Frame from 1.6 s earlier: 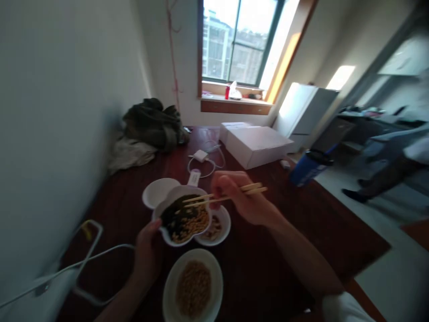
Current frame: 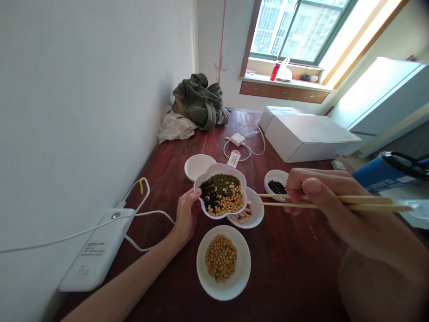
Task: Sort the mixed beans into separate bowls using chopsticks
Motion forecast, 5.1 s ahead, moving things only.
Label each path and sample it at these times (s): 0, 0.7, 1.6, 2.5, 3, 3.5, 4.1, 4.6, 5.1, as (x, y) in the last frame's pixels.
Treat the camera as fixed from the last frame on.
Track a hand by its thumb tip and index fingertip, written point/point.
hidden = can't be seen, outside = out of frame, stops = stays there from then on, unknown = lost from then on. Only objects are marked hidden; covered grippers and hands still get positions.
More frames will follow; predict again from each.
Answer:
pair of wooden chopsticks: (322, 202) (269, 186) (272, 193) (291, 186) (266, 186) (262, 185) (264, 187) (270, 188) (264, 190)
right hand: (303, 183)/(305, 211) (255, 169)/(261, 192) (261, 176)/(264, 202) (282, 166)/(276, 194) (256, 167)/(257, 192) (252, 167)/(253, 191) (252, 169)/(256, 193) (260, 170)/(260, 194) (250, 174)/(255, 197)

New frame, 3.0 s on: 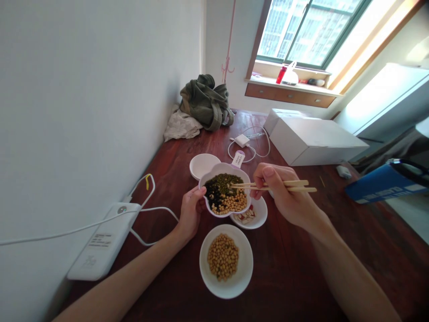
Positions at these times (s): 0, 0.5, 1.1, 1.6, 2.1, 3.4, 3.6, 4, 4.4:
pair of wooden chopsticks: (271, 186) (267, 186) (269, 187) (276, 188) (269, 190) (269, 193) (274, 194) (322, 205) (270, 193)
right hand: (263, 167)/(262, 192) (259, 167)/(258, 191) (259, 168)/(261, 193) (267, 170)/(265, 194) (256, 173)/(260, 197) (257, 178)/(263, 200) (261, 177)/(268, 203) (307, 179)/(297, 209) (256, 176)/(261, 200)

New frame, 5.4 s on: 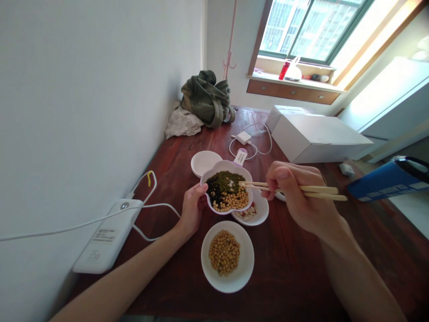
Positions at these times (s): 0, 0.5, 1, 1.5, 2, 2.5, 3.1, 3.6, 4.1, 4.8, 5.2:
pair of wooden chopsticks: (289, 189) (308, 197) (274, 188) (270, 185) (267, 188) (279, 192) (260, 182) (259, 183) (264, 184) (263, 186) (261, 188)
right hand: (276, 170)/(277, 198) (292, 173)/(287, 203) (260, 172)/(264, 196) (258, 168)/(261, 192) (252, 174)/(256, 196) (266, 175)/(269, 198) (240, 187)/(231, 189) (241, 190)/(235, 193) (245, 192)/(234, 190) (239, 191)/(235, 192) (237, 191)/(236, 195)

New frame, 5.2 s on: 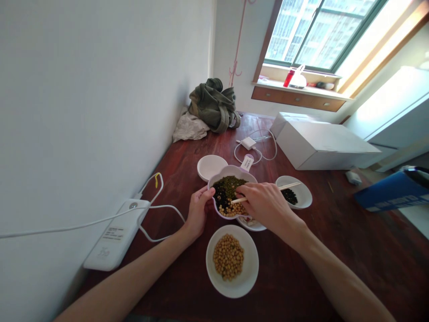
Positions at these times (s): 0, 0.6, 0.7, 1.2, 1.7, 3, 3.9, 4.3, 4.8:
flower-shaped lilac bowl of mixed beans: (232, 192) (232, 190) (232, 190) (232, 192) (232, 192) (233, 210) stops
pair of wooden chopsticks: (266, 192) (294, 188) (302, 189) (282, 194) (327, 197) (293, 227) (298, 232) (289, 231) (284, 226)
left hand: (217, 188)/(221, 188) (215, 187)/(217, 192) (215, 187)/(216, 193) (215, 188)/(217, 192) (213, 188)/(219, 190) (213, 190)/(218, 201) (213, 190)/(216, 202) stops
right hand: (242, 195)/(241, 198) (263, 189)/(256, 188) (269, 188)/(262, 188) (253, 188)/(248, 193) (386, 205)/(305, 207) (309, 208)/(292, 227) (340, 237)/(296, 237) (324, 225)/(287, 234) (319, 209)/(288, 230)

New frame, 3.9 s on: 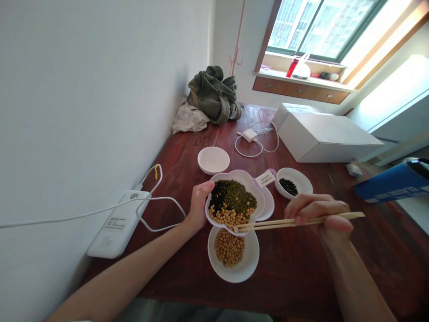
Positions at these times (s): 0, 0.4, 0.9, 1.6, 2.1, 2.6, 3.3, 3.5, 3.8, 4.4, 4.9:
flower-shaped lilac bowl of mixed beans: (234, 201) (234, 202) (234, 202) (231, 187) (232, 180) (233, 182) (234, 183) (234, 183) (234, 182) (236, 184) (236, 186)
pair of wooden chopsticks: (300, 221) (290, 221) (285, 215) (304, 206) (306, 187) (270, 190) (277, 181) (281, 183) (271, 187) (275, 182) (273, 187)
left hand: (213, 181)/(217, 193) (214, 180)/(217, 193) (214, 181)/(216, 195) (211, 179)/(217, 184) (216, 183)/(220, 175) (218, 183)/(222, 175) stops
right hand: (342, 225)/(296, 226) (326, 215)/(288, 223) (321, 199)/(288, 220) (305, 193)/(290, 207) (324, 173)/(297, 201) (257, 178)/(261, 198) (270, 165)/(272, 190) (274, 167)/(274, 192) (259, 176)/(261, 196) (269, 169)/(270, 191) (262, 179)/(266, 196)

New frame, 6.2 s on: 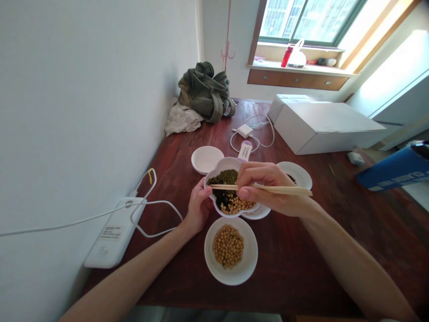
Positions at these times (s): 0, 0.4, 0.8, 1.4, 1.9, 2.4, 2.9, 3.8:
pair of wooden chopsticks: (259, 189) (262, 176) (258, 176) (266, 180) (260, 185) (283, 174) (336, 163) (285, 162)
right hand: (235, 194)/(243, 199) (237, 177)/(240, 189) (235, 174)/(236, 187) (237, 177)/(240, 191) (234, 182)/(237, 195) (251, 169)/(249, 186) (286, 168)/(288, 185) (259, 157)/(258, 172)

